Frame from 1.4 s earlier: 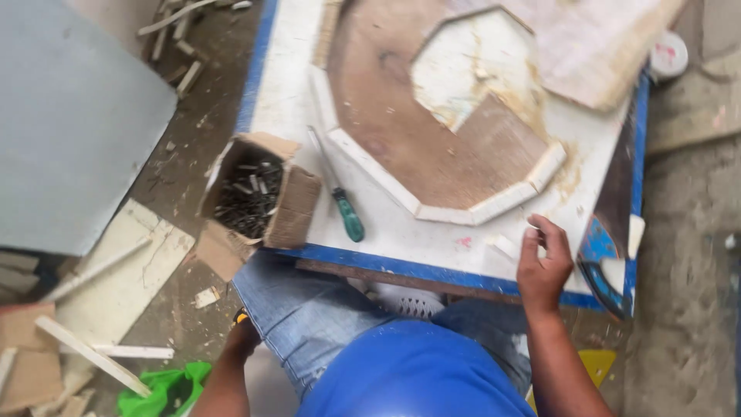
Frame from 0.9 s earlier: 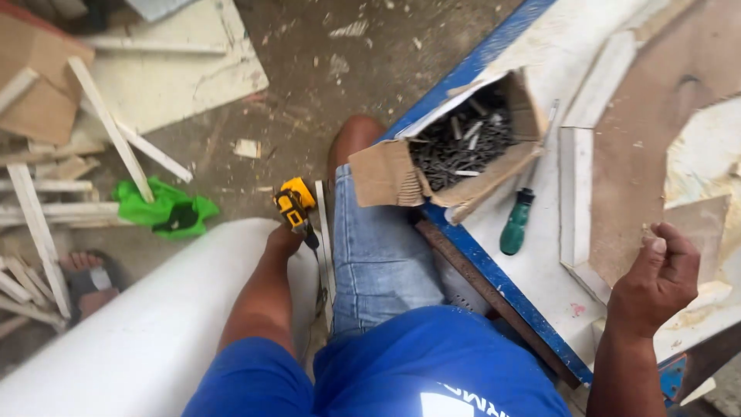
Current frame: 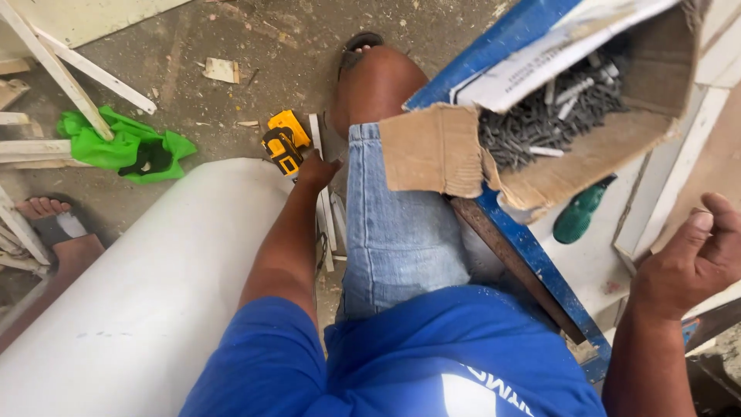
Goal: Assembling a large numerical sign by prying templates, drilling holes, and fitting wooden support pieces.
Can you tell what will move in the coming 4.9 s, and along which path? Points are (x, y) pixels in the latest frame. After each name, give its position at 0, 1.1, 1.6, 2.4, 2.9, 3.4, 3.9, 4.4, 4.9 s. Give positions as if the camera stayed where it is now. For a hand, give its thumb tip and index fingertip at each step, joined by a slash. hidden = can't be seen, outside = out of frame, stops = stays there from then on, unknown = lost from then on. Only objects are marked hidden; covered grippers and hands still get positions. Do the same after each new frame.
long white wooden strip: (323, 191) (315, 114) (321, 120) hidden outside outside outside outside outside
curved plywood numeral with white edging: (709, 162) (709, 162) (709, 162) (709, 162) (709, 162) (709, 162) (709, 162) outside outside
left hand: (343, 162)/(321, 154) (331, 120)/(317, 135) (339, 129)/(325, 135) unknown

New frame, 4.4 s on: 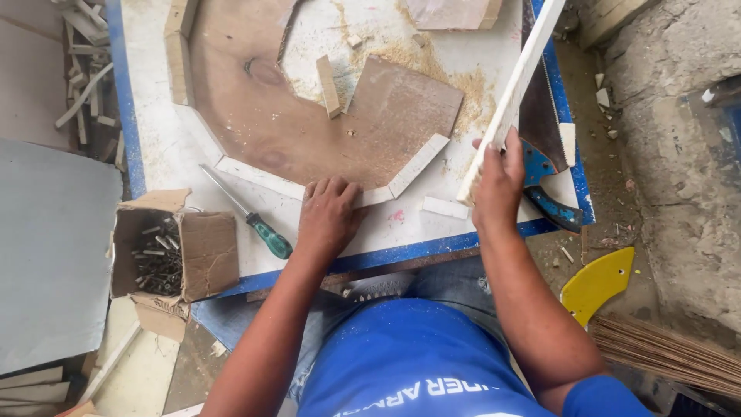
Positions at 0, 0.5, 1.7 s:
long white wooden strip: (516, 87) (517, 68) (475, 69)
curved plywood numeral with white edging: (295, 133) (271, 136) (280, 129)
left hand: (366, 211)/(358, 194) (339, 217)/(329, 200) (430, 160)/(410, 148)
right hand: (488, 145)/(512, 126) (485, 100)/(506, 82) (433, 105)/(450, 108)

